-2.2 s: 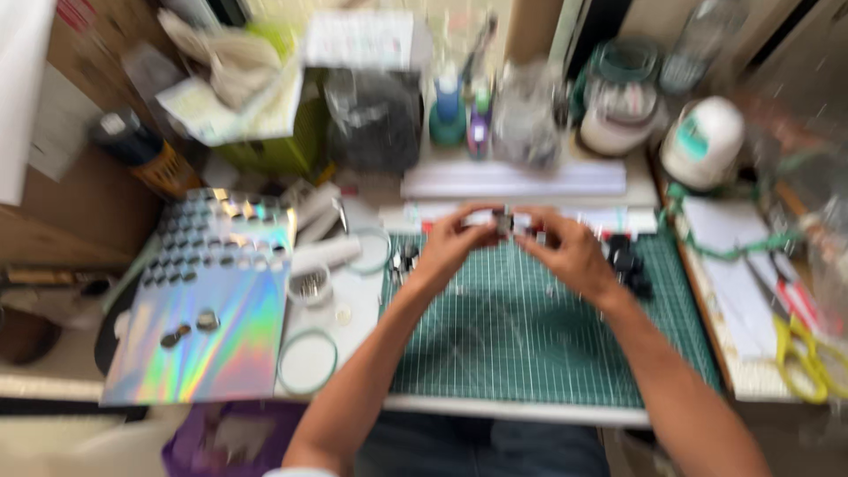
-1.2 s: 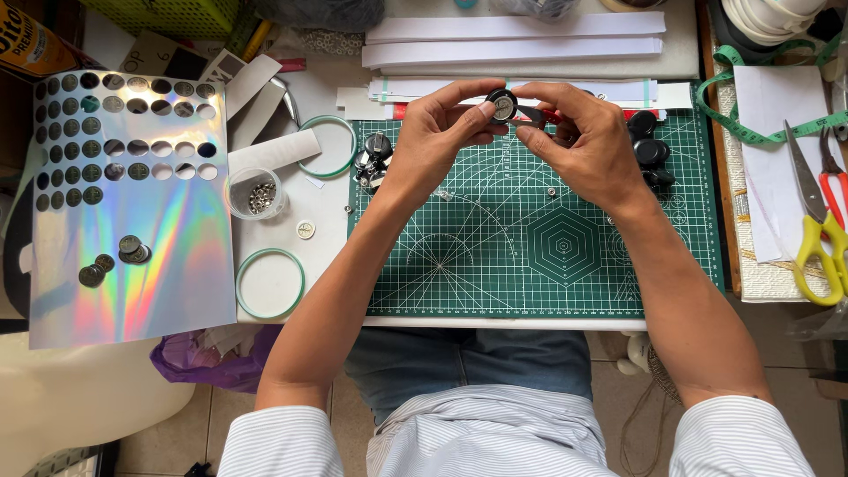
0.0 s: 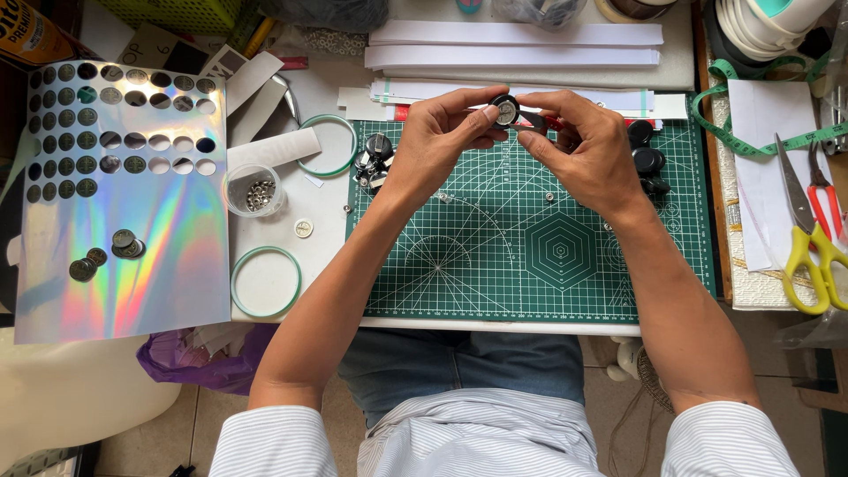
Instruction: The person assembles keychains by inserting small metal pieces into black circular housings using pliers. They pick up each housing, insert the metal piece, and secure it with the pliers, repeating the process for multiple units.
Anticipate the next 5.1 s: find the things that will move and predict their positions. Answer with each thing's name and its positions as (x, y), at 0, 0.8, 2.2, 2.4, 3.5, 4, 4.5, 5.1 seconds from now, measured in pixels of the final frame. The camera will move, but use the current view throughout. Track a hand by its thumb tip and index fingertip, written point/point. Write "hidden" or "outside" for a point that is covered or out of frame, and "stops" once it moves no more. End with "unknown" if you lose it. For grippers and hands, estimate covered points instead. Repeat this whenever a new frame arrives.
left hand: (492, 113)/(503, 91) (500, 132)/(506, 95) (495, 128)/(503, 90) (495, 128)/(503, 89) (495, 135)/(505, 90) stops

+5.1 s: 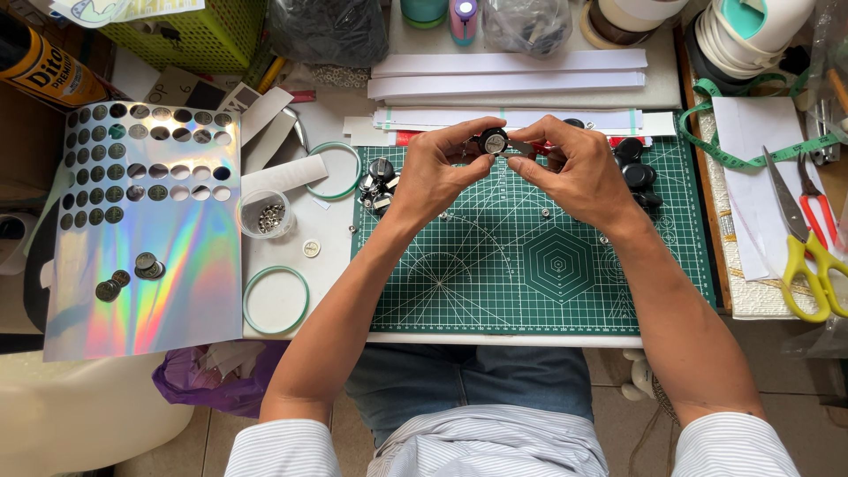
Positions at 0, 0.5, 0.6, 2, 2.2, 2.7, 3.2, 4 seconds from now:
small red-handled snip pliers: (531, 151) (533, 152) (533, 151) (537, 185) (533, 191) (529, 192) (530, 174) (529, 164)

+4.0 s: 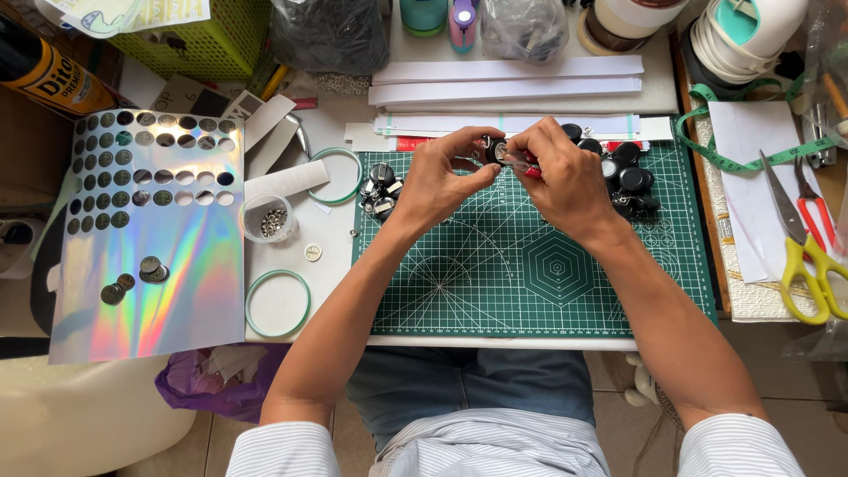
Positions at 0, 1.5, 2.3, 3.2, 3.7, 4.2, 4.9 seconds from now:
small red-handled snip pliers: (527, 168) (533, 162) (532, 163) (551, 153) (531, 183) (523, 174) (528, 175)
left hand: (497, 171)/(501, 135) (498, 173)/(498, 132) (502, 173)/(499, 136) (492, 157)/(494, 127) (491, 152)/(492, 121) (492, 157)/(493, 127) (495, 158)/(495, 127)
right hand: (513, 162)/(516, 151) (505, 154)/(514, 148) (505, 157)/(512, 150) (513, 146)/(515, 135) (488, 180)/(494, 142) (497, 172)/(494, 146) (502, 166)/(502, 144)

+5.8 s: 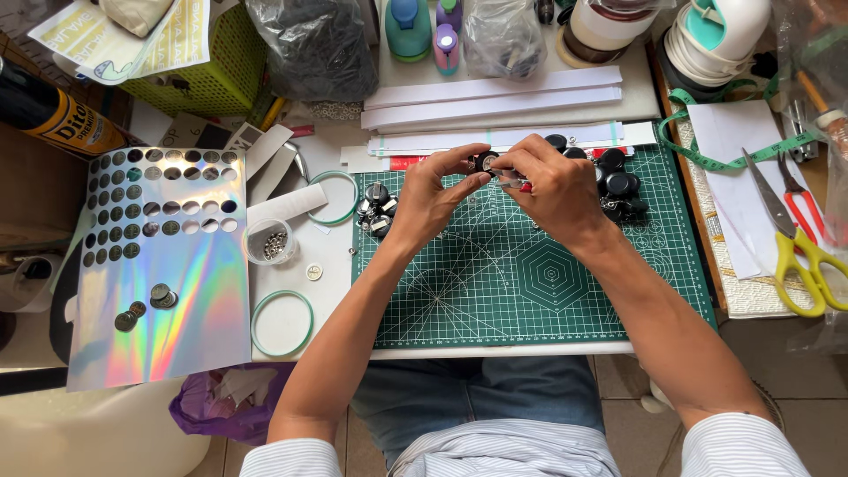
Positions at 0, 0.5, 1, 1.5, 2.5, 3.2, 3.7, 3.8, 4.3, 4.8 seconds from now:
small red-handled snip pliers: (522, 184) (521, 180) (521, 178) (525, 172) (530, 170) stops

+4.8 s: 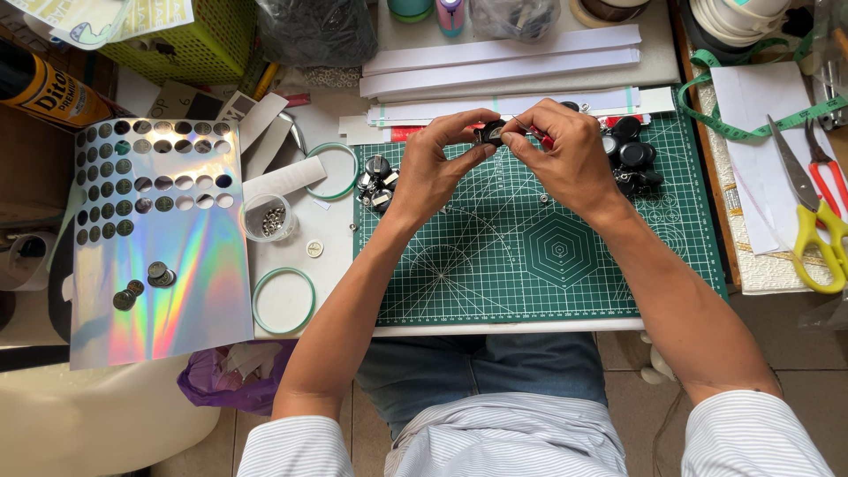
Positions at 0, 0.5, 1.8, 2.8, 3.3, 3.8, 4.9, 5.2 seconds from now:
small red-handled snip pliers: (542, 138) (543, 140) (540, 134) (538, 131) (534, 131) (538, 125) (554, 124) (547, 129)
left hand: (496, 154)/(495, 117) (494, 155)/(495, 118) (493, 154)/(493, 115) (493, 150)/(494, 111) (491, 144)/(494, 110) (493, 139)/(493, 107) (487, 137)/(489, 107) (486, 135)/(486, 105)
right hand: (506, 137)/(509, 136) (507, 137)/(509, 137) (504, 136)/(507, 130) (505, 133)/(509, 126) (503, 133)/(504, 125) (504, 131)/(505, 125) (519, 116)/(514, 108) (510, 124)/(513, 111)

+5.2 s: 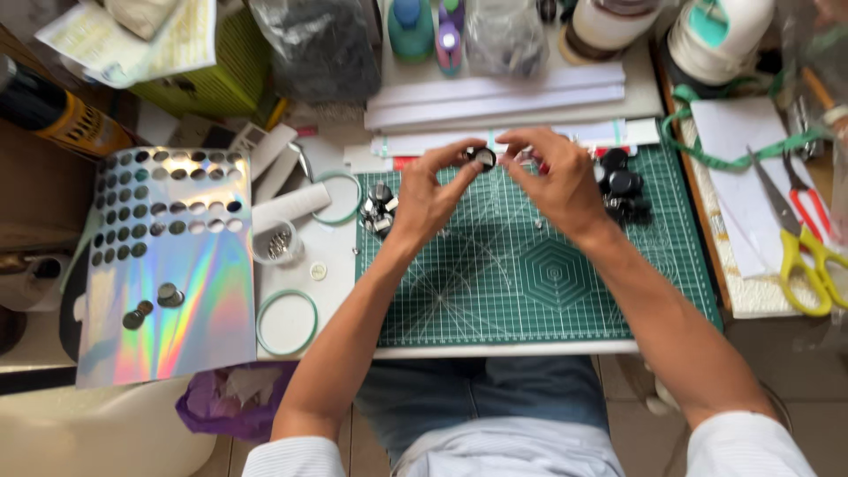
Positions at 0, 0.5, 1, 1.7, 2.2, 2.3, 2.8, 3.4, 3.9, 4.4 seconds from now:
small red-handled snip pliers: (538, 160) (522, 180) (525, 177) (534, 167) (536, 164) stops
right hand: (503, 156)/(506, 143) (487, 174)/(491, 156) (492, 169)/(494, 158) (498, 163)/(500, 157) (501, 165)/(502, 159) (502, 163)/(504, 158) stops

